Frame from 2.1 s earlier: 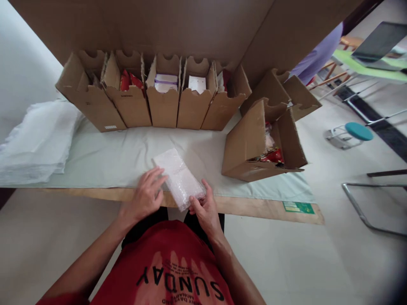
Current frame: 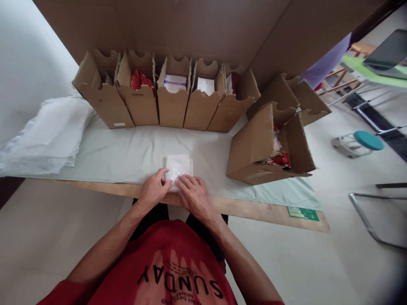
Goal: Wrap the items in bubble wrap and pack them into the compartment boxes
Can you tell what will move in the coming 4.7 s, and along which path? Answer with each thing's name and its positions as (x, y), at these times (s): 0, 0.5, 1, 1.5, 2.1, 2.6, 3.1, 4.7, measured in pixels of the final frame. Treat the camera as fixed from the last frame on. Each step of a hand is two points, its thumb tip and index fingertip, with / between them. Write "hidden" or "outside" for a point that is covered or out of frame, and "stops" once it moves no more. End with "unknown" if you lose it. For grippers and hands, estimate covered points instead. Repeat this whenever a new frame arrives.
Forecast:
bubble wrap sheet: (179, 171) (179, 179) (180, 178) (187, 192) (234, 198) (374, 166) (272, 153) hidden
left hand: (170, 180)/(170, 171) (170, 184)/(172, 178) (172, 173)/(172, 171) (184, 187)/(184, 170) (229, 194)/(227, 180) (279, 180)/(295, 166) (258, 167)/(264, 167) (263, 167)/(263, 168)
right hand: (180, 190)/(173, 183) (182, 189)/(178, 181) (187, 175)/(186, 165) (197, 194)/(197, 190) (244, 198)/(244, 188) (386, 165)/(406, 148) (281, 141)/(278, 138) (257, 155)/(255, 158)

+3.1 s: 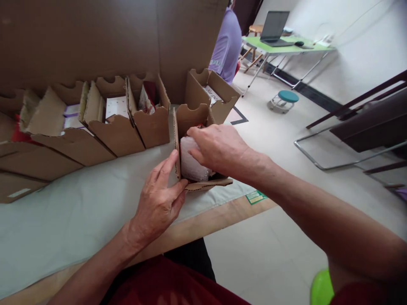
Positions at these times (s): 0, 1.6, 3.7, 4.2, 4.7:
right hand: (193, 147)/(193, 143) (184, 166)/(183, 171) unknown

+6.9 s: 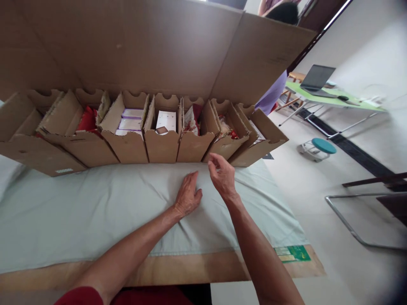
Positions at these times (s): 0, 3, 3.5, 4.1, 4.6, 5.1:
bubble wrap sheet: hidden hidden outside (92, 222) (130, 218) (127, 212)
left hand: (198, 190)/(199, 171) (118, 204)/(114, 186) outside (131, 235)/(132, 222) (96, 227)/(99, 213) (95, 223)/(95, 207)
right hand: (208, 161)/(205, 151) (215, 199)/(223, 193) unknown

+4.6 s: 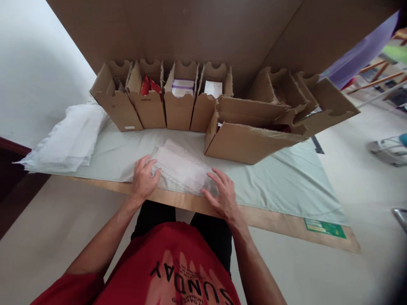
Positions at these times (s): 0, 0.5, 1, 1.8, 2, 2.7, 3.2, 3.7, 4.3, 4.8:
bubble wrap sheet: (181, 167) (176, 164) (182, 160) (181, 176) (179, 186) (181, 185) (177, 189) (176, 186) (183, 180) (187, 178)
left hand: (158, 168)/(158, 160) (154, 168)/(153, 158) (166, 150)/(167, 134) (164, 163)/(162, 161) (164, 166)/(163, 159) (169, 159)/(165, 168) (163, 165)/(158, 169) (163, 163)/(160, 168) (166, 162)/(164, 156) (162, 173)/(159, 162)
right hand: (205, 188)/(206, 176) (196, 171)/(193, 173) (209, 158)/(207, 161) (221, 156)/(220, 155) (212, 171)/(214, 164) (212, 164)/(209, 163) (208, 172)/(205, 169) (210, 176)/(209, 173) (216, 168)/(216, 171) (219, 191)/(219, 187)

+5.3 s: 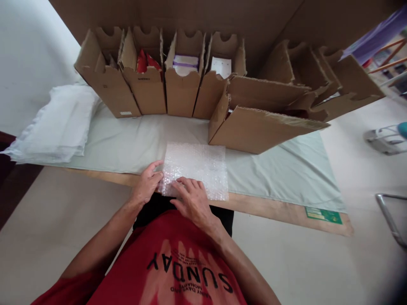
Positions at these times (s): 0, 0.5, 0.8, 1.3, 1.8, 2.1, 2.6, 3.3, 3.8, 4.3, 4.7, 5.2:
left hand: (165, 174)/(164, 162) (164, 179)/(164, 165) (165, 174)/(163, 163) (164, 175)/(166, 170) (163, 179)/(170, 175) (168, 171)/(168, 174) (172, 162)/(165, 168) (178, 165)/(179, 150) (199, 182)/(202, 165) (173, 176)/(178, 165) (168, 172)/(177, 167) (175, 153)/(173, 156)
right hand: (173, 195)/(173, 186) (173, 189)/(170, 189) (171, 192)/(169, 191) (189, 194)/(184, 191) (190, 188)/(188, 191) (217, 201)/(212, 172) (221, 170)/(220, 175) (219, 171)/(221, 164) (201, 172)/(200, 161) (207, 181)/(206, 167) (214, 178)/(205, 171) (229, 164)/(222, 161)

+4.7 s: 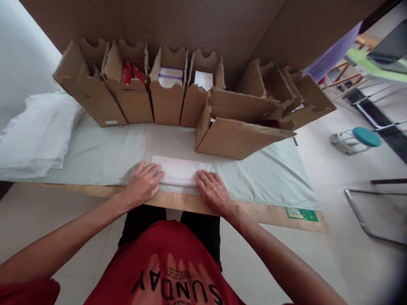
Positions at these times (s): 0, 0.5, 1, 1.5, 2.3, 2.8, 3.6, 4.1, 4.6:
bubble wrap sheet: (180, 171) (184, 174) (188, 176) (187, 171) (177, 162) (176, 170) (182, 173) (178, 173) (177, 174)
left hand: (155, 181)/(165, 175) (161, 161)/(160, 164) (168, 161)/(165, 163) (167, 160)/(164, 164) (143, 170)/(152, 172) (158, 178)/(164, 176) (159, 172)/(169, 168) (168, 192)/(180, 184) (167, 194)/(175, 186)
right hand: (202, 184)/(193, 177) (213, 170)/(207, 167) (222, 172)/(219, 165) (207, 172)/(209, 159) (214, 172)/(200, 167) (207, 170)/(207, 169) (194, 193)/(208, 178) (197, 203)/(207, 180) (187, 188)/(179, 187)

